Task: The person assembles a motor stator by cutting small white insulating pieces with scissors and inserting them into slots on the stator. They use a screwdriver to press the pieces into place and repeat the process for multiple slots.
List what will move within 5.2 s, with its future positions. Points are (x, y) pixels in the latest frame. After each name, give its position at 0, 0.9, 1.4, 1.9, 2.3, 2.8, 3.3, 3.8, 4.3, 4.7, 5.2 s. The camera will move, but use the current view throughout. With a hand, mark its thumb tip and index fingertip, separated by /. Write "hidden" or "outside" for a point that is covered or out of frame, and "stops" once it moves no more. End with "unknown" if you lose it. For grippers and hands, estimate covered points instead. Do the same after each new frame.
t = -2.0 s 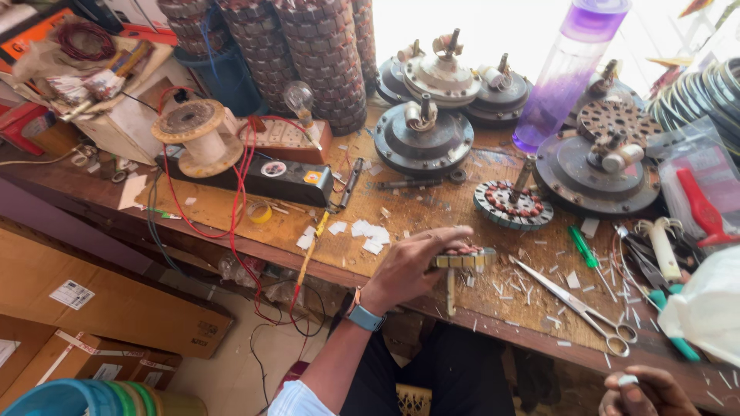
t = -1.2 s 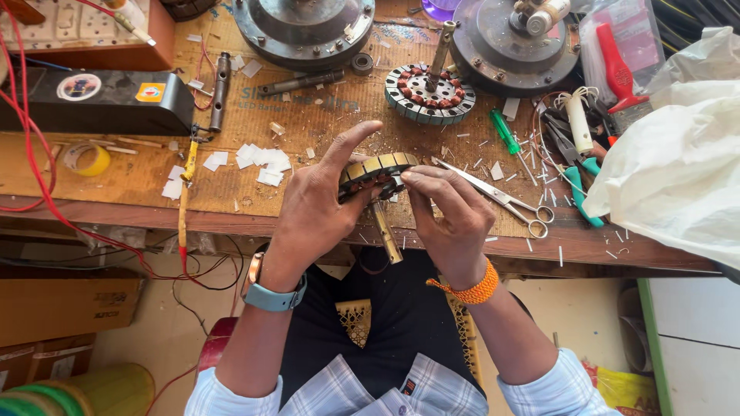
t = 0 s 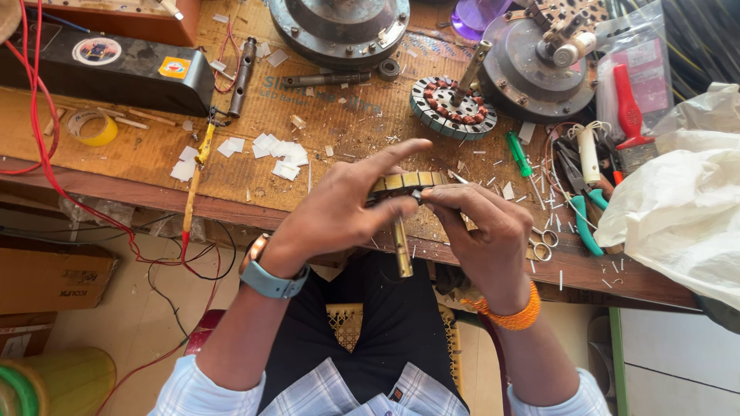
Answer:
motor stator with shaft: (402, 186) (410, 183) (411, 170) (408, 162) (399, 188) (384, 206) (391, 211) (404, 212) (402, 219) (402, 219) (404, 225)
small white insulating piece: (416, 194) (414, 189) (413, 175) (404, 190) (398, 201) (390, 215) (398, 221) hidden hidden hidden hidden
left hand: (414, 210)/(422, 139) (407, 199)/(410, 174) (403, 188)/(399, 174) (401, 184)/(392, 176) (398, 212)/(403, 184) (394, 231)/(380, 181) (403, 229)/(383, 192) (409, 221)/(395, 194) (414, 231)/(399, 192) (412, 227)/(395, 200) (414, 243)/(404, 211)
right hand: (429, 201)/(427, 191) (437, 215)/(422, 190) (435, 202)/(415, 177) (425, 183)/(410, 166) (410, 205)/(407, 189) (396, 221)/(401, 172) (399, 233)/(403, 182) (407, 222)/(415, 187) (404, 231)/(421, 190) (406, 231)/(417, 199) (401, 251)/(421, 204)

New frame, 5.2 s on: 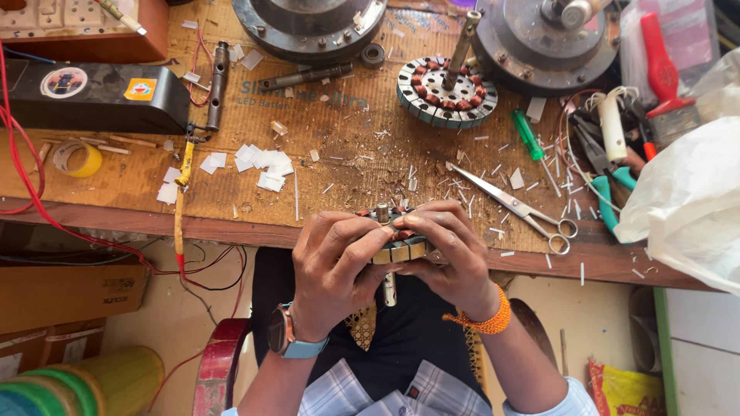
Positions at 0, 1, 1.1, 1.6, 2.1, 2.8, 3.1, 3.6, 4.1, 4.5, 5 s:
motor stator with shaft: (390, 242) (390, 249) (391, 249) (395, 241) (407, 248) (385, 225) (384, 232) (393, 249) (397, 235) (400, 222) (389, 196)
left hand: (403, 261)/(385, 229) (404, 263)/(385, 230) (404, 258)/(386, 230) (411, 253)/(388, 228) (419, 252)/(402, 231) (397, 250)/(382, 213) (392, 244)/(375, 204) (403, 259)/(389, 234) (410, 252)/(400, 233) (410, 233)/(397, 219) (396, 207)/(372, 159)
right hand: (390, 268)/(406, 217) (403, 259)/(405, 226) (405, 260)/(407, 223) (408, 257)/(409, 223) (423, 258)/(420, 229) (410, 240)/(395, 197) (402, 249)/(395, 211) (421, 261)/(414, 218) (425, 247)/(422, 220) (427, 230)/(424, 207) (434, 206)/(418, 195)

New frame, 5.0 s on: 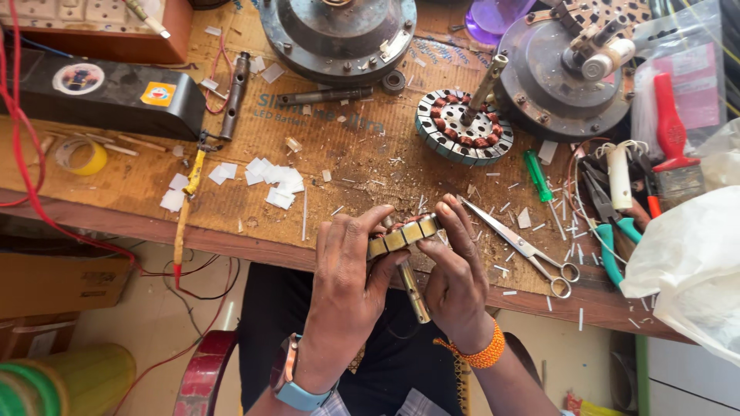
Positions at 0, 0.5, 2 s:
motor stator with shaft: (399, 238) (396, 208) (405, 217)
left hand: (406, 252)/(388, 202) (396, 223)/(378, 199) (384, 228)/(425, 202)
right hand: (442, 249)/(428, 239) (434, 234)/(420, 215) (431, 228)/(435, 213)

